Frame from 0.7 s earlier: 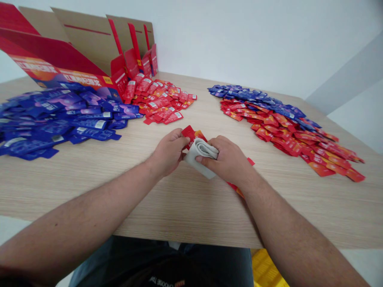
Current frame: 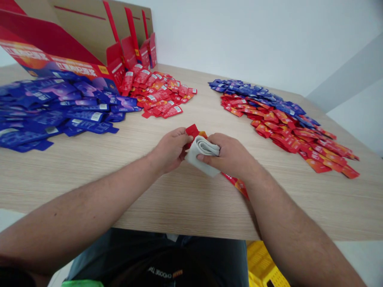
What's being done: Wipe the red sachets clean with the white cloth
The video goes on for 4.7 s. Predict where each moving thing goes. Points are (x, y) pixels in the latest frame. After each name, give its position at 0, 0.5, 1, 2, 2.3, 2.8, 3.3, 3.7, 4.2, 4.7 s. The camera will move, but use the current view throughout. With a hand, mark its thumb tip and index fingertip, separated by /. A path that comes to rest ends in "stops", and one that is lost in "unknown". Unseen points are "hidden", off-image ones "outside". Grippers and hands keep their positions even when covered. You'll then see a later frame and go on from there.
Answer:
folded white cloth: (202, 155) (204, 158) (212, 144) (222, 131) (224, 140) (213, 152) (209, 140) (205, 143) (212, 140) (217, 136)
red sachet: (196, 137) (194, 137) (195, 143) (199, 146) (197, 138) (198, 151) (199, 136) (194, 140) (199, 151) (198, 160)
left hand: (196, 140)/(194, 138) (190, 133)/(190, 131) (193, 134)/(193, 132) (192, 135)/(191, 132) (186, 125)/(183, 122) (199, 132)/(194, 136) (196, 128)/(191, 133) (198, 133)/(190, 136) (199, 138)/(191, 141) (201, 149)/(194, 152)
right hand: (199, 153)/(205, 150) (200, 158)/(205, 152) (206, 145)/(213, 142) (214, 132)/(224, 130) (221, 130)/(209, 138) (218, 137)/(196, 145) (212, 130)/(204, 131) (204, 135)/(199, 136) (208, 136)/(212, 137) (213, 132)/(214, 133)

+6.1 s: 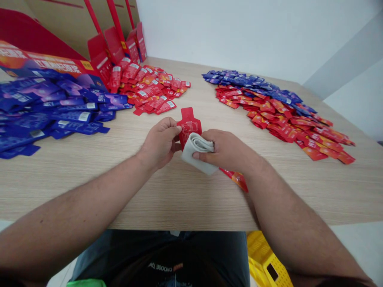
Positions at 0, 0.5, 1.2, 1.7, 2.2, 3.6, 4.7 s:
folded white cloth: (199, 153) (199, 145) (219, 121) (211, 128) (223, 117) (282, 183) (278, 184)
red sachet: (190, 130) (188, 140) (177, 132) (146, 64) hidden hidden hidden
red sachet: (237, 179) (237, 179) (237, 179) (237, 179) (237, 179) (247, 182) (207, 186)
left hand: (184, 130)/(176, 130) (186, 132)/(178, 132) (175, 120)/(168, 122) (145, 52)/(140, 51) (179, 113)/(177, 109) (228, 162)/(221, 163) (206, 159)/(203, 162)
right hand: (194, 155)/(200, 150) (195, 146)/(203, 141) (216, 120)/(225, 125) (209, 126)/(215, 128) (220, 117)/(227, 119) (281, 180)/(279, 175) (276, 180)/(276, 175)

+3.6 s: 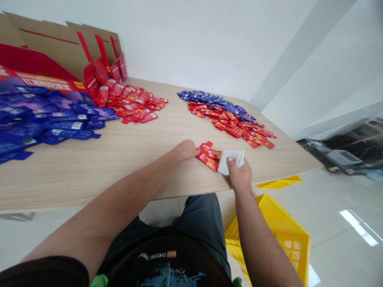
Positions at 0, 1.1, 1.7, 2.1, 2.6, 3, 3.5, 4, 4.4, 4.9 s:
folded white cloth: (231, 161) (229, 162) (199, 173) (200, 157) (176, 144) (180, 143) (181, 140) stops
red sachet: (208, 160) (183, 162) (164, 159) (163, 149) (163, 150) (169, 146) (169, 142) (171, 143) (171, 139) (167, 131)
left hand: (199, 153)/(194, 155) (183, 151)/(180, 153) (172, 149)/(176, 149) (171, 135)/(170, 141) (172, 134)/(168, 139) (173, 137)/(171, 142) (172, 139)/(169, 141) (173, 139)/(170, 141) (172, 136)/(168, 139) (168, 134)/(164, 135)
right hand: (229, 158)/(230, 157) (226, 159)/(229, 158) (197, 171)/(200, 171) (197, 155)/(200, 154) (171, 145)/(174, 142) (177, 141)/(179, 141) stops

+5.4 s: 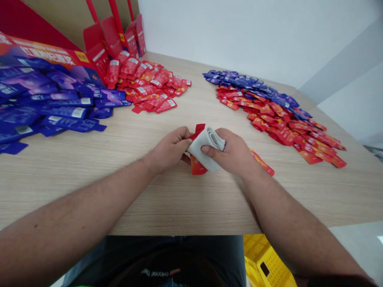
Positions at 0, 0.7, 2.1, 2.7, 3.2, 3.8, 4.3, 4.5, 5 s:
folded white cloth: (206, 148) (204, 150) (203, 148) (210, 143) (209, 142) (209, 142) (193, 164) (195, 159) (218, 131)
red sachet: (197, 155) (194, 155) (189, 159) (195, 158) (198, 159) (196, 160) (192, 139) (190, 135) (203, 169)
left hand: (196, 143)/(191, 143) (195, 145)/(188, 143) (206, 144)/(195, 140) (202, 143)/(197, 141) (198, 145)/(193, 147) (197, 147)/(193, 147) (188, 139)/(183, 138) (186, 135)/(180, 134) (203, 159)/(197, 158)
right hand: (202, 147)/(209, 145) (199, 150)/(204, 145) (201, 145)/(196, 140) (208, 135)/(203, 136) (204, 141)/(206, 140) (204, 142)/(205, 139) (192, 158)/(197, 154) (193, 157)/(199, 151) (215, 129)/(216, 128)

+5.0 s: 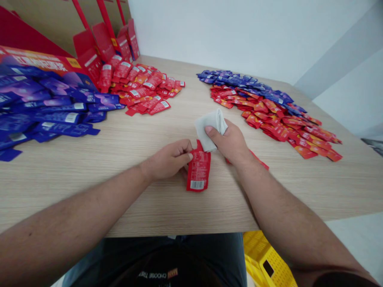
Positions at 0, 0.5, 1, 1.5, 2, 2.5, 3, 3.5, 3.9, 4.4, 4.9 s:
folded white cloth: (211, 130) (210, 131) (211, 130) (260, 108) (257, 108) (225, 120) (192, 149) (193, 156) (196, 146) stops
red sachet: (199, 168) (158, 120) (164, 112) (170, 104) (176, 97) stops
red sachet: (233, 148) (233, 148) (233, 148) (233, 148) (216, 151) (195, 155) (186, 167) (188, 173) (187, 152) (186, 152) (189, 158)
left hand: (195, 159)/(189, 157) (158, 107)/(154, 107) (141, 59)/(132, 55) (210, 132)/(209, 129) unknown
right hand: (207, 127)/(209, 127) (208, 128)/(211, 129) (208, 129)/(212, 131) (262, 104)/(262, 104) (259, 105)/(259, 108) (223, 118)/(219, 116) (189, 149)/(192, 144) (190, 158)/(192, 153) (191, 147)/(196, 142) (192, 143)/(197, 141) (195, 140)/(197, 137)

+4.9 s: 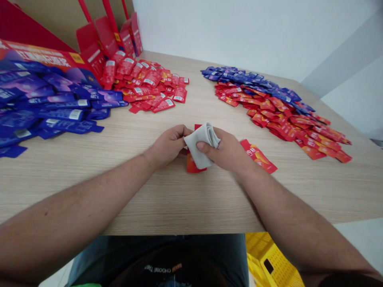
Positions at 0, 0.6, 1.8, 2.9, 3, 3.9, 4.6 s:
folded white cloth: (202, 145) (198, 147) (196, 160) (208, 137) (209, 135) (207, 161) (213, 138)
red sachet: (194, 156) (191, 136) (190, 136) (198, 166) (198, 162) (194, 143) (200, 148)
left hand: (193, 141)/(190, 141) (188, 137)/(185, 136) (186, 137)/(182, 133) (192, 153)/(193, 152) (192, 150)/(192, 148) (189, 141)/(185, 136) (196, 139)/(192, 137)
right hand: (200, 138)/(202, 135) (196, 146)/(201, 143) (194, 155)/(201, 150) (202, 136)/(206, 135) (201, 136)/(207, 134) (204, 163)/(204, 155) (209, 133)/(202, 132)

